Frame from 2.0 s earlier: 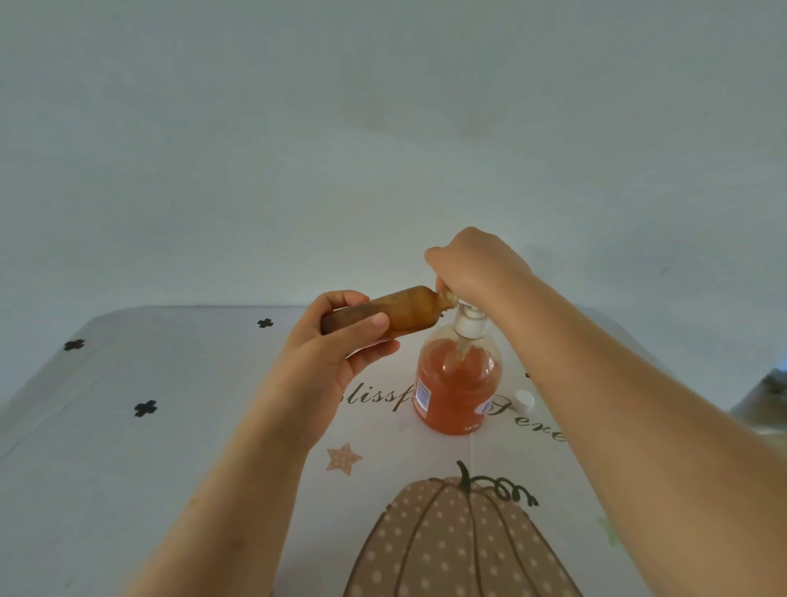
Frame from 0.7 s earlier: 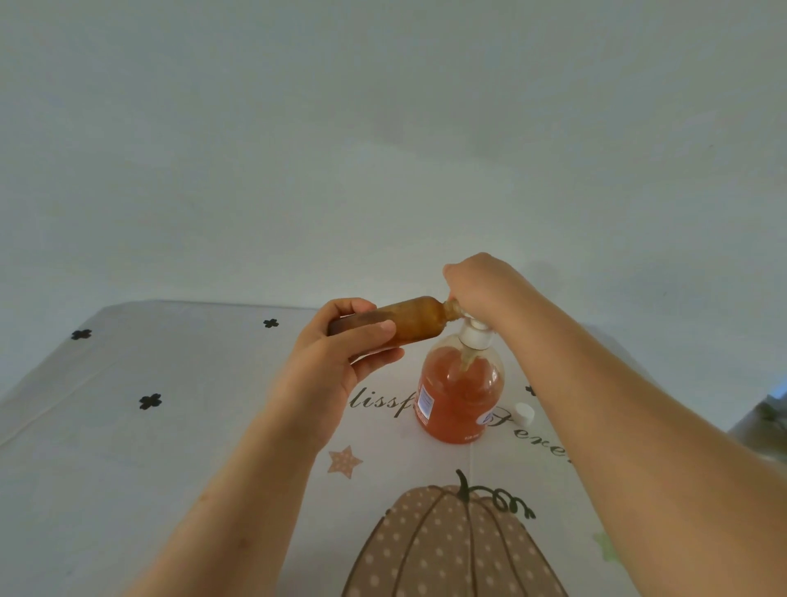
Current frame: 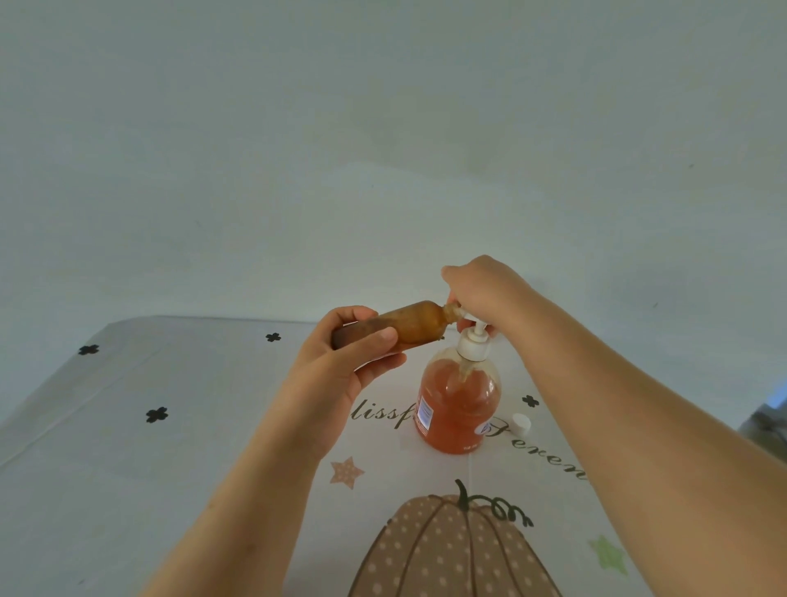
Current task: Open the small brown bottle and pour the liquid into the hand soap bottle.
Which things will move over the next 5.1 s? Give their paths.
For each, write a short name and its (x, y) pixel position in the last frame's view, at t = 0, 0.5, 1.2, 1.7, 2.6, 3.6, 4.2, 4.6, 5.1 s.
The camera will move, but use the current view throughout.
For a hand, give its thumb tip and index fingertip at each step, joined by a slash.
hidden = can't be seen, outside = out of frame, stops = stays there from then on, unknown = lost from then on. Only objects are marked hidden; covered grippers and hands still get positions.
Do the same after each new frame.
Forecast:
right hand: (458, 281)/(449, 307) (458, 294)/(451, 310) (456, 281)/(451, 306) (435, 291)/(443, 322) (449, 274)/(450, 309) (447, 275)/(453, 310) (450, 282)/(444, 308) unknown

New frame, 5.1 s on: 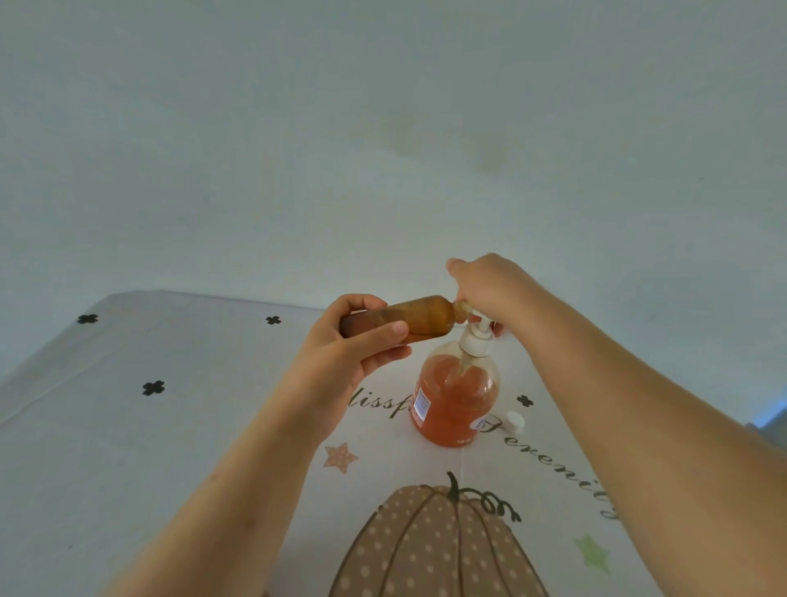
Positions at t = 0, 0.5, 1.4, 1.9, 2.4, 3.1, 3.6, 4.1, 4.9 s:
right hand: (458, 264)/(459, 303) (472, 297)/(464, 288) (458, 264)/(456, 306) (465, 303)/(450, 284) (461, 263)/(452, 297) (463, 288)/(451, 310) (463, 273)/(454, 304) (459, 265)/(453, 300) (458, 269)/(452, 298)

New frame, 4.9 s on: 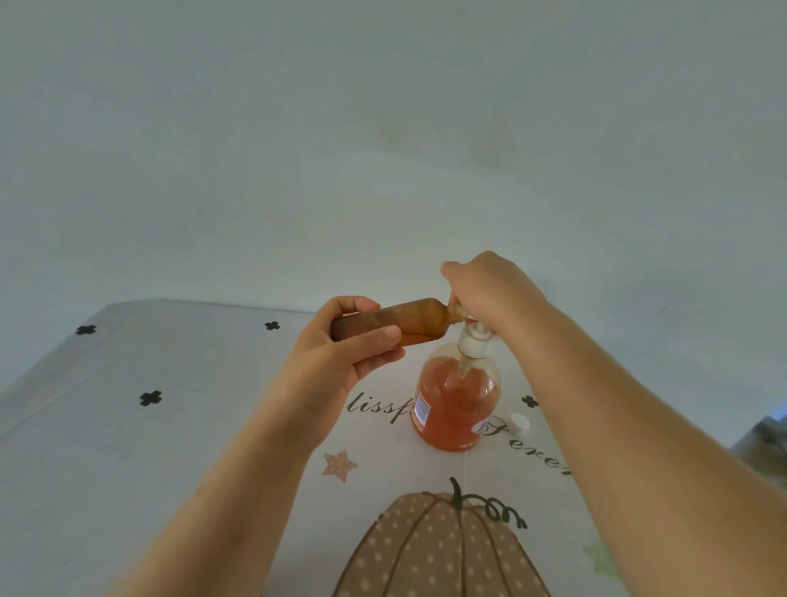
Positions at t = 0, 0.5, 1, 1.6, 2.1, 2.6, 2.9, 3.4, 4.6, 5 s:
left hand: (395, 335)/(379, 311) (395, 338)/(380, 311) (394, 344)/(378, 318) (403, 338)/(380, 311) (391, 343)/(379, 316) (392, 342)/(380, 316) (393, 337)/(380, 310) (395, 338)/(382, 313) (395, 337)/(381, 319) (399, 367)/(389, 326)
right hand: (455, 269)/(451, 299) (457, 272)/(450, 301) (455, 287)/(447, 309) (453, 277)/(459, 302) (447, 281)/(448, 304) (448, 277)/(448, 304) (447, 270)/(446, 297) (449, 277)/(443, 303) (450, 272)/(448, 301) (449, 283)/(447, 312)

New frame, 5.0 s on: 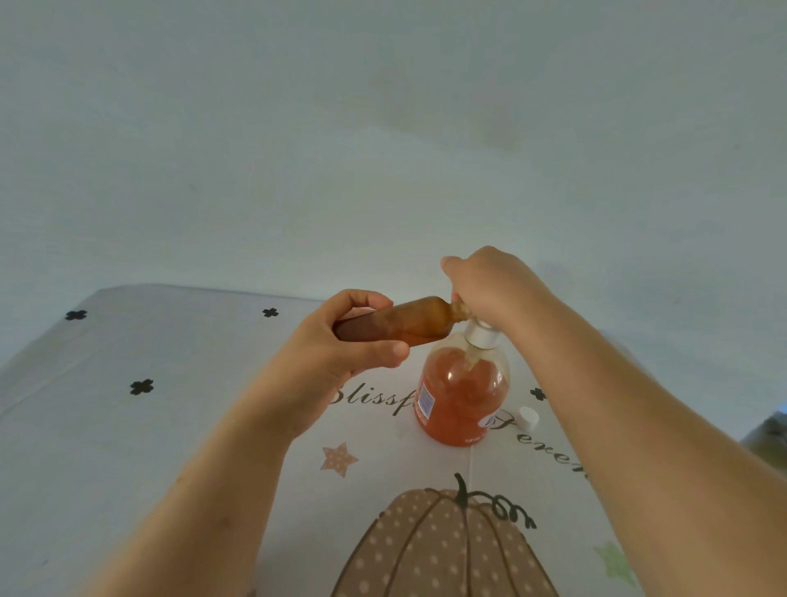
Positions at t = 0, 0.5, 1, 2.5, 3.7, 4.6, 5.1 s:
left hand: (403, 358)/(392, 314) (410, 360)/(397, 316) (414, 357)/(410, 306) (421, 357)/(413, 300) (416, 359)/(411, 310) stops

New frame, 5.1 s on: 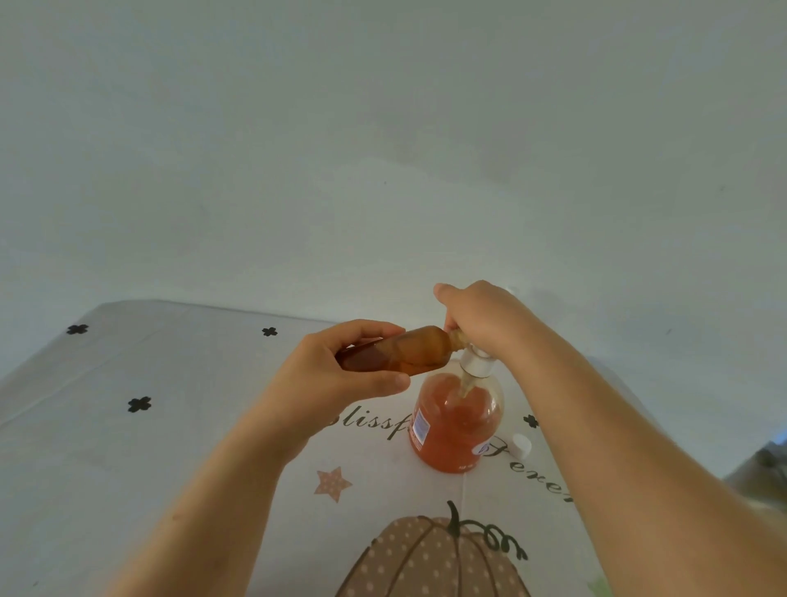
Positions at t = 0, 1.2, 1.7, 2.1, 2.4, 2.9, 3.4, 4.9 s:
left hand: (408, 385)/(407, 336) (424, 382)/(415, 330) (419, 381)/(412, 331) (409, 386)/(409, 338) (408, 387)/(408, 341) (411, 392)/(409, 341) (408, 388)/(409, 339) (408, 387)/(408, 339)
right hand: (446, 291)/(445, 327) (447, 291)/(447, 323) (449, 289)/(450, 321) (453, 282)/(457, 320) (449, 290)/(451, 324) (457, 300)/(452, 317) (460, 291)/(452, 323) (463, 289)/(456, 319)

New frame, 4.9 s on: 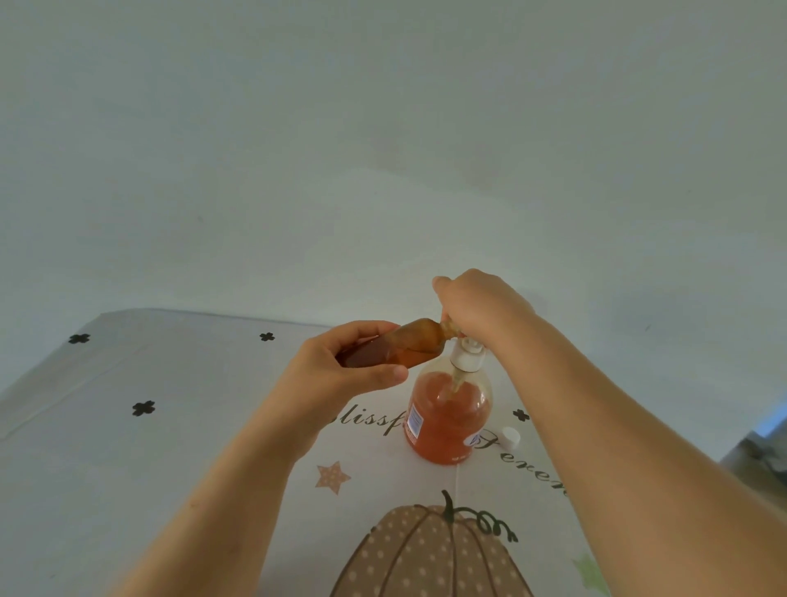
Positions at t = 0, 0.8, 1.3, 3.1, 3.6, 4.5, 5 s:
right hand: (451, 290)/(445, 318) (448, 286)/(443, 317) (446, 294)/(441, 320) (441, 294)/(440, 319) (442, 273)/(444, 312) (452, 305)/(438, 309) (440, 260)/(450, 316)

